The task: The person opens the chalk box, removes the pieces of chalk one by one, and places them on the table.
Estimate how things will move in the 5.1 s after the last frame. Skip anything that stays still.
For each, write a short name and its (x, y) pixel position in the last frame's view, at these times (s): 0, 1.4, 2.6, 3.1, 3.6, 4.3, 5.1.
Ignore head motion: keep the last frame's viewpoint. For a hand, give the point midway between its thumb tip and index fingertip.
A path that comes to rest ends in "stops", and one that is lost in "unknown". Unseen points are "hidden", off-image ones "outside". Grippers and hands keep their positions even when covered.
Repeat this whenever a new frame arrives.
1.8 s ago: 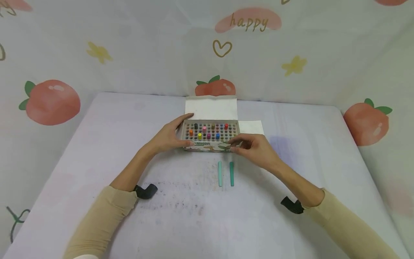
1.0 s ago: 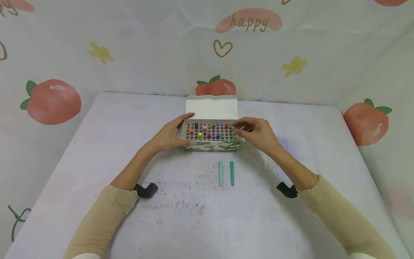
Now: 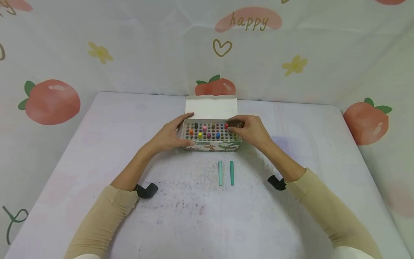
red chalk stick: (226, 126) (227, 126) (226, 123) (229, 121) (231, 125) (235, 139) (232, 155)
right hand: (226, 127) (224, 126) (225, 118) (227, 115) (230, 118) (233, 130) (230, 145)

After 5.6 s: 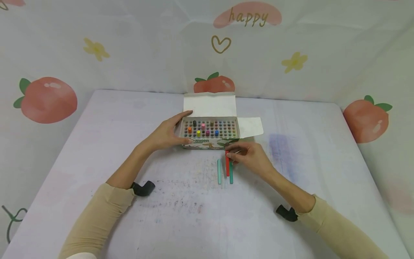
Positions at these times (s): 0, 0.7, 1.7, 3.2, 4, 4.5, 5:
right hand: (225, 154) (225, 158) (226, 160) (222, 134) (219, 130) (216, 133) (215, 134)

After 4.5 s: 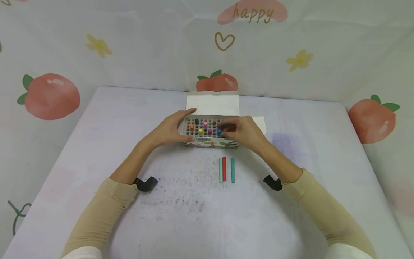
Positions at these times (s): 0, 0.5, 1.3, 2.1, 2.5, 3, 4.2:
blue chalk stick: (219, 132) (219, 132) (219, 131) (223, 128) (227, 130) (229, 141) (232, 162)
right hand: (218, 132) (217, 133) (217, 131) (222, 123) (227, 124) (229, 132) (230, 152)

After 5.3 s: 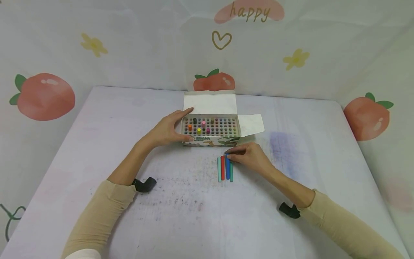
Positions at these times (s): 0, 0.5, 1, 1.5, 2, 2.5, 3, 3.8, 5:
right hand: (226, 156) (226, 158) (226, 156) (224, 146) (222, 136) (219, 125) (214, 121) (210, 123) (209, 118)

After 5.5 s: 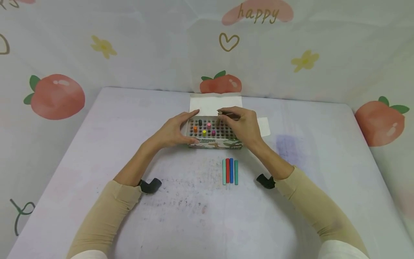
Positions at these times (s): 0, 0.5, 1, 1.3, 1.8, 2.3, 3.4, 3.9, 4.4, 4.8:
olive-brown chalk stick: (219, 120) (223, 121) (223, 132) (224, 139) (222, 153) (220, 164) (221, 172) (206, 172) stops
right hand: (217, 114) (222, 113) (224, 120) (223, 129) (221, 143) (219, 153) (219, 161) (220, 161) (221, 157) (222, 147)

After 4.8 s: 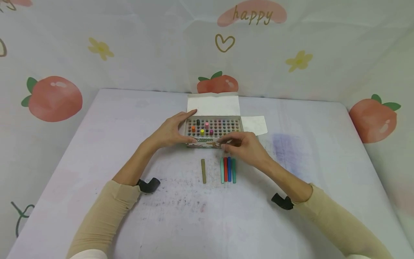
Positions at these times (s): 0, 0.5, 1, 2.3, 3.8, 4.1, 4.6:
right hand: (220, 146) (219, 138) (218, 130) (210, 133) (210, 127) (211, 126) (213, 125)

